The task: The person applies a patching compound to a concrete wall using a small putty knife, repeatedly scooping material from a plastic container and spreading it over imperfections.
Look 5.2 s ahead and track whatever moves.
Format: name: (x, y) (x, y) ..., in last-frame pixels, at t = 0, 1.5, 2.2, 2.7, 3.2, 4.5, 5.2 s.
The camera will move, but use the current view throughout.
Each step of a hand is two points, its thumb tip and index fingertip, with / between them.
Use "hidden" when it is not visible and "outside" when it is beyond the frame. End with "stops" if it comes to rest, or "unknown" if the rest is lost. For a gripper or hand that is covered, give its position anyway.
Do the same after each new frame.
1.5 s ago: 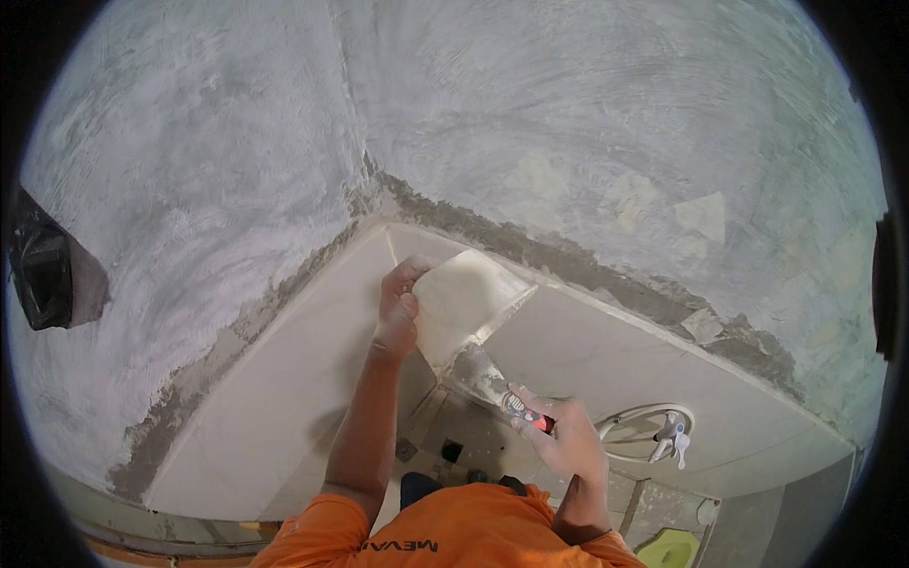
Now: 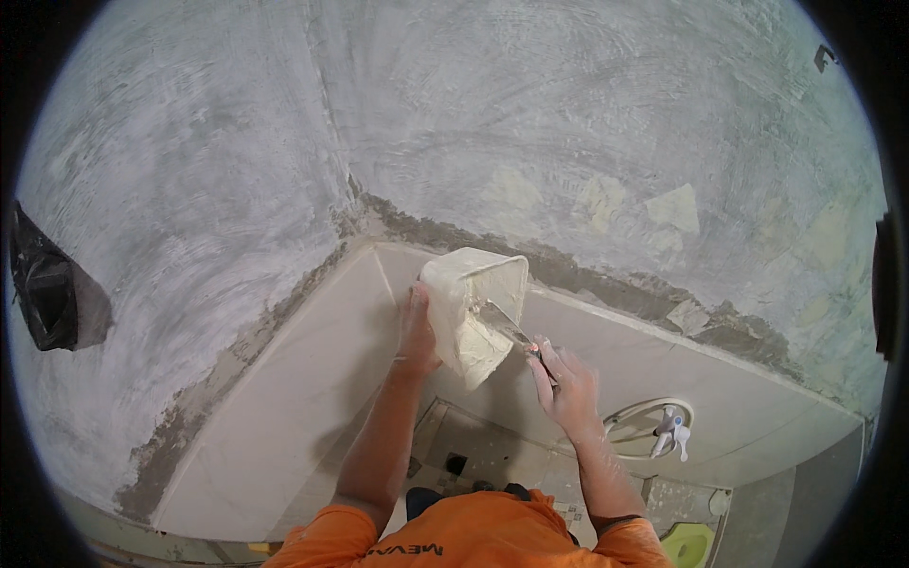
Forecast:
white plastic container of compound: (474, 310) (456, 303) (445, 302) (416, 275) (444, 303) (485, 301) (494, 275)
putty knife with red and black handle: (517, 338) (494, 366) (496, 378) (505, 392) (511, 380) (608, 361) (776, 270)
left hand: (409, 284)/(439, 275) (409, 296)/(428, 284) (370, 313)/(404, 287) (352, 289)/(382, 263) (390, 308)/(406, 269) (426, 286)/(467, 271) (421, 245)/(469, 233)
right hand: (534, 364)/(537, 340) (517, 378)/(497, 381) (509, 394)/(509, 367) (527, 413)/(523, 386) (538, 414)/(529, 376) (604, 383)/(591, 364) (768, 289)/(743, 295)

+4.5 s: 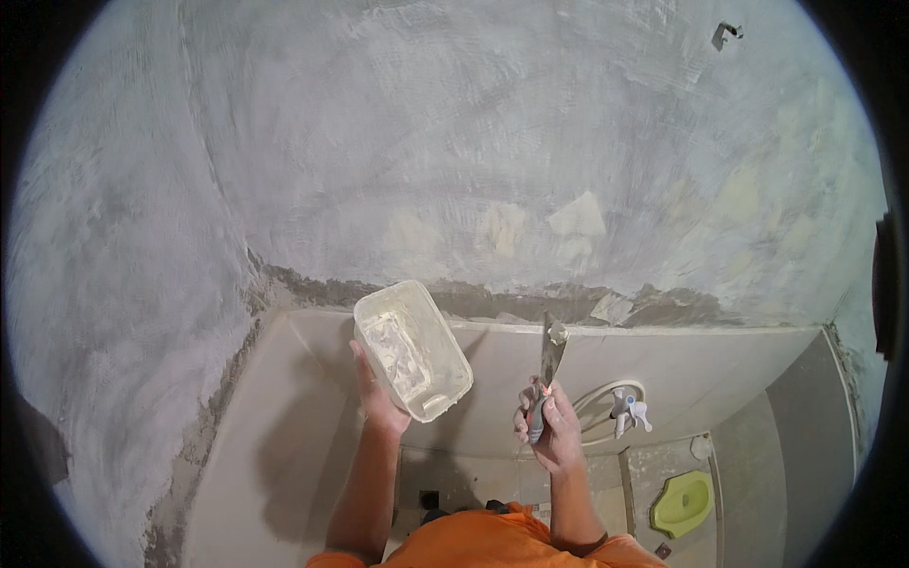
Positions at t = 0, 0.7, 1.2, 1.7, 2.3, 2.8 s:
white plastic container of compound: (412, 349) (415, 325) (437, 307) (410, 309) (413, 319) (393, 326)
putty knife with red and black handle: (547, 375) (692, 252) (801, 232) (607, 218) (664, 300) (610, 188)
left hand: (351, 349)/(387, 323) (337, 313)/(380, 288) (353, 294)/(404, 265) (332, 307)/(372, 275) (340, 317)/(380, 296) (330, 321)/(355, 299)
right hand: (549, 396)/(532, 381) (689, 272)/(665, 283) (790, 246)/(777, 252) (616, 246)/(620, 249) (661, 318)/(657, 337) (591, 252)/(608, 194)

